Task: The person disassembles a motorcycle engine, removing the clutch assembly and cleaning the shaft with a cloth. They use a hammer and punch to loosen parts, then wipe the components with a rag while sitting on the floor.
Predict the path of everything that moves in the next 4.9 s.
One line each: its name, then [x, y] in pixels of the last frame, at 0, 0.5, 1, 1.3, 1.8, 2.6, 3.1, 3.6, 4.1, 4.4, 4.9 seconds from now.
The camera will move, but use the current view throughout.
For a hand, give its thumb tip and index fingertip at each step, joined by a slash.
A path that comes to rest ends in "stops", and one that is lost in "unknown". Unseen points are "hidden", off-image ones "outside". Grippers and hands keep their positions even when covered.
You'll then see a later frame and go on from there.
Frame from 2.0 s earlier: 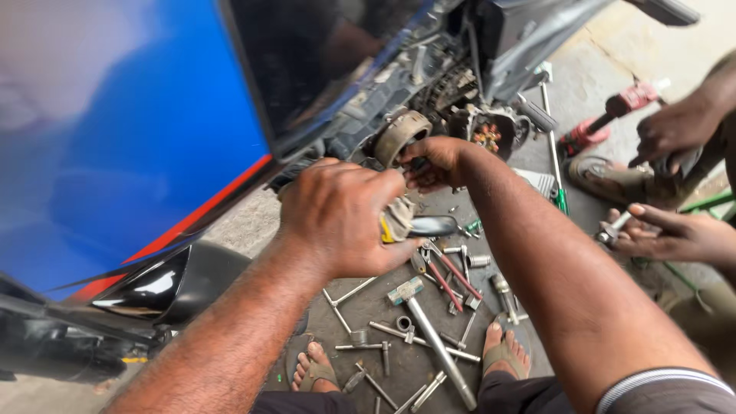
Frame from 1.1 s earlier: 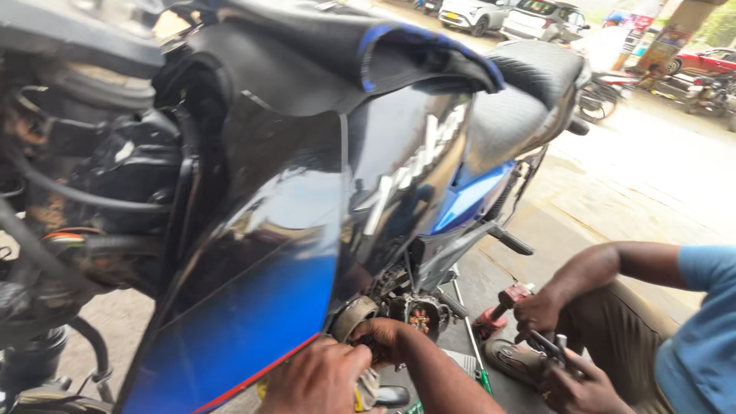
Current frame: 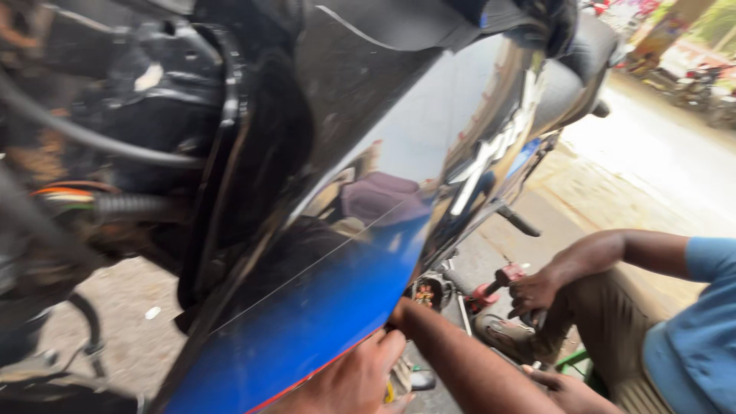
grey and yellow rag: [399, 377] [376, 380] [370, 387] [376, 391] [371, 392] [373, 396] [323, 372] [292, 361] [297, 356] [295, 363] [280, 374]
T-handle puller bolt: [523, 374] [523, 374] [523, 374] [523, 374] [523, 374] [523, 374] [523, 374] [523, 374] [485, 390] [448, 376] [394, 341]
left hand: [392, 379]/[382, 347] [371, 374]/[368, 353] [371, 382]/[373, 356] [387, 413]/[373, 365] [394, 412]/[373, 365] [390, 411]/[374, 366] [351, 391]/[340, 350] [319, 382]/[309, 341] [327, 377]/[313, 341] [325, 384]/[314, 345] outside/[295, 366]
right hand: [338, 314]/[341, 312] [351, 319]/[351, 322] [353, 316]/[367, 317] [348, 316]/[346, 321] [355, 318]/[360, 317] [344, 322]/[349, 328] [341, 326]/[360, 315] [462, 373]/[439, 377] [441, 391]/[443, 374] [409, 370]/[403, 368] [347, 338]/[349, 327]

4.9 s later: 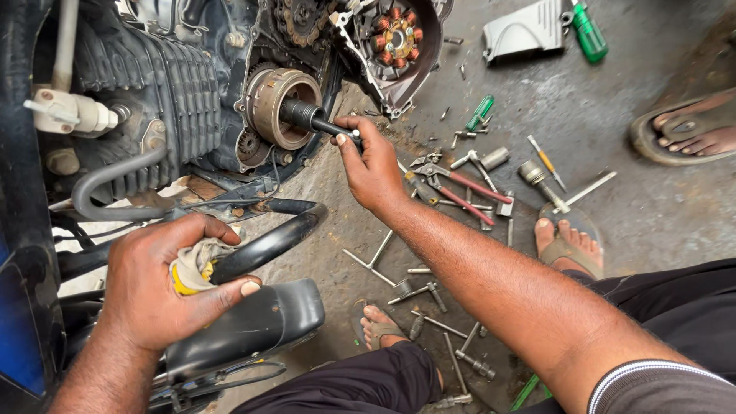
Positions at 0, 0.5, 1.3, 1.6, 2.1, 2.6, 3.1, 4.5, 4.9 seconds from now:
grey and yellow rag: [198, 267] [179, 300] [373, 208] [371, 195] [374, 193] [418, 257] [202, 259] [198, 264] [197, 262]
T-handle puller bolt: [345, 133] [333, 123] [338, 132] [339, 134] [336, 135] [328, 135] [337, 125] stops
left hand: [253, 286]/[226, 241] [225, 295]/[194, 257] [371, 184]/[365, 167] [367, 170]/[363, 157] [363, 171]/[347, 159] [433, 248]/[414, 218] [215, 237]/[202, 222] [209, 234]/[201, 221] [207, 235]/[198, 222]
right hand: [342, 137]/[340, 123] [339, 128]/[338, 114] [347, 130]/[354, 98] [360, 134]/[372, 88] [369, 152]/[358, 101] [353, 143]/[352, 115] [339, 125]/[358, 147] [328, 148]/[346, 138] [324, 124]/[349, 132]

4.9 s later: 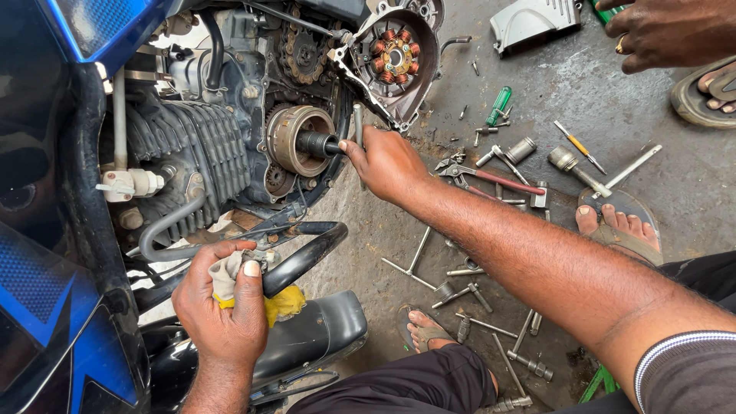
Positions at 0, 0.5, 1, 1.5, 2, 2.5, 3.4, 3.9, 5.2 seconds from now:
grey and yellow rag: [244, 285] [243, 285] [241, 285] [244, 283] [245, 284] [247, 283] [251, 272] [251, 267] [252, 262]
left hand: [249, 261]/[241, 251] [250, 259]/[240, 248] [250, 260]/[238, 250] [250, 258]/[241, 248] [252, 260]/[240, 249] [253, 259]/[241, 248] [258, 253]/[246, 238] [261, 249]/[248, 237] [261, 247]/[248, 236]
right hand: [342, 145]/[367, 148] [365, 162]/[369, 100] [352, 148]/[355, 181] [372, 146]/[353, 127] [370, 188]/[342, 159] [379, 182]/[349, 148] [380, 191]/[356, 158] [388, 167]/[363, 130] [386, 155]/[364, 114]

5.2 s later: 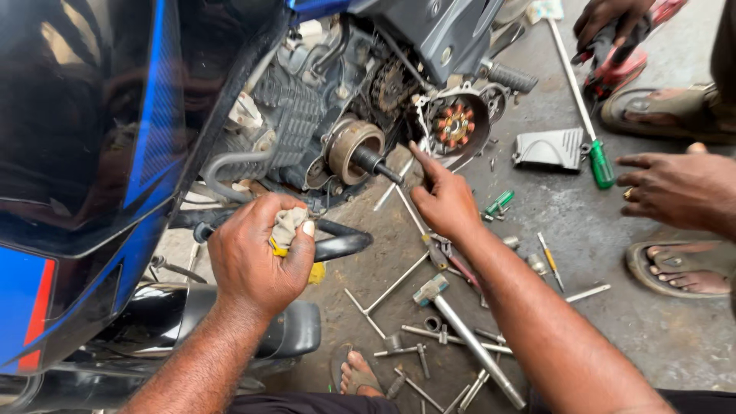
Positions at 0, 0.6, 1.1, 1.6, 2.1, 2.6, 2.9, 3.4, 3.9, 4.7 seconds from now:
grey and yellow rag: [290, 235] [285, 234] [284, 236] [279, 236] stops
T-handle puller bolt: [394, 178] [391, 177] [390, 178] [386, 177] stops
left hand: [305, 225]/[297, 210] [300, 225]/[294, 209] [299, 225]/[292, 209] [297, 225]/[291, 209] [295, 226]/[288, 210] stops
right hand: [413, 200]/[409, 159] [395, 215]/[392, 179] [390, 218]/[384, 188] [385, 223]/[376, 184] [388, 217]/[381, 174] [395, 209]/[389, 167] [387, 219]/[378, 181] [385, 220]/[377, 178] [386, 221]/[379, 178] [391, 216]/[383, 177]

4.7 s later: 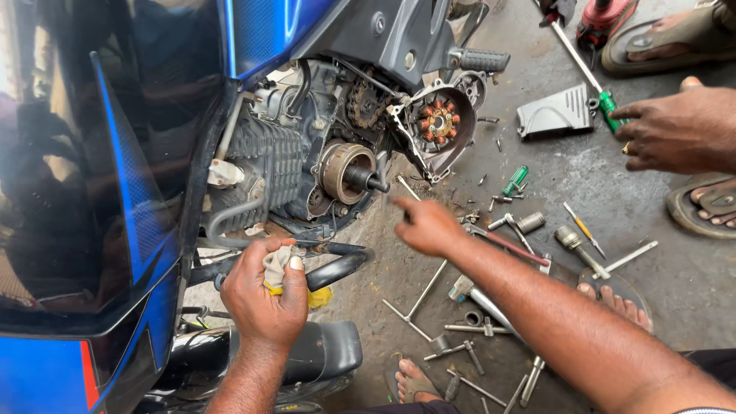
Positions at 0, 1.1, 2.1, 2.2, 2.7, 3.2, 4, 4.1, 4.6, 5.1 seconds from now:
grey and yellow rag: [281, 271] [281, 274] [279, 275] [279, 272] [273, 273] [274, 275] [287, 273] [287, 275] [306, 255] [450, 266]
T-handle puller bolt: [381, 186] [380, 187] [381, 188] [380, 185] [377, 188] [376, 188] [337, 163] [362, 173] [382, 150] [395, 176]
left hand: [293, 260]/[285, 243] [292, 262]/[282, 245] [290, 261]/[281, 247] [290, 259]/[281, 247] [283, 258]/[276, 244] [283, 260]/[274, 246] [298, 262]/[287, 244] [299, 265]/[288, 246] [314, 248]/[302, 234] [442, 221]/[443, 213]
right hand: [397, 223]/[382, 188] [395, 232]/[377, 202] [383, 194]/[395, 184] [383, 193]/[395, 187] [382, 198]/[390, 190] [378, 192]/[385, 185] [338, 162]/[352, 159] [342, 155]/[351, 151] [361, 130]/[370, 127] [356, 129]/[366, 120]

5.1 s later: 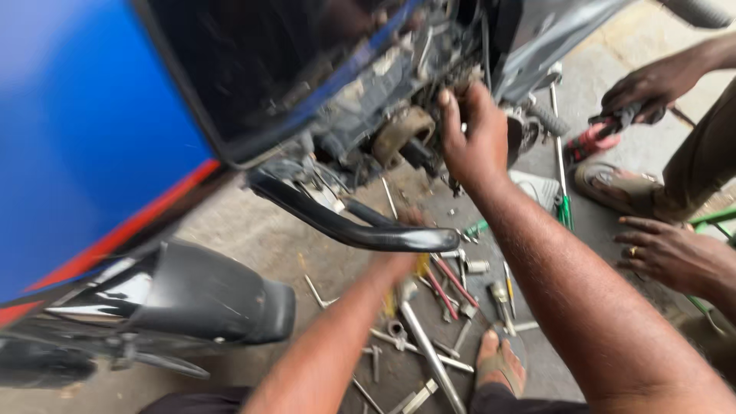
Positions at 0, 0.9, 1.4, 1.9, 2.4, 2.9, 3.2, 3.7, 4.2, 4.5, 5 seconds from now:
grey and yellow rag: [409, 274] [425, 219] [430, 213] [438, 212] [435, 210] [441, 210] [440, 212] [437, 215] [428, 222] [427, 225] [424, 227]
T-handle puller bolt: [442, 168] [449, 171] [450, 164] [460, 162] [452, 163] [451, 165] [452, 163] [455, 160] [444, 172] stops
steel-handled hammer: [425, 343] [422, 336] [410, 324] [500, 295] [494, 193] [498, 152] [562, 162] [573, 129] [541, 166] [513, 177] [610, 187]
left hand: [428, 230]/[424, 223] [433, 180]/[434, 201] [426, 175]/[441, 176] [441, 173]/[444, 175] [439, 166]/[450, 179] [439, 164]/[446, 184] [438, 168]/[443, 189] [435, 168]/[443, 186] [418, 190]/[427, 204] [415, 192]/[422, 204] [403, 190]/[418, 203]
right hand: [440, 100]/[449, 99] [420, 278]/[432, 268] [412, 345]/[421, 324] [491, 315]/[501, 301] [522, 222]/[529, 213] [512, 197]/[519, 196] [536, 212]/[524, 213] [565, 173]/[553, 193] [527, 205]/[528, 208] [504, 211]/[512, 207] [521, 198]/[525, 187]

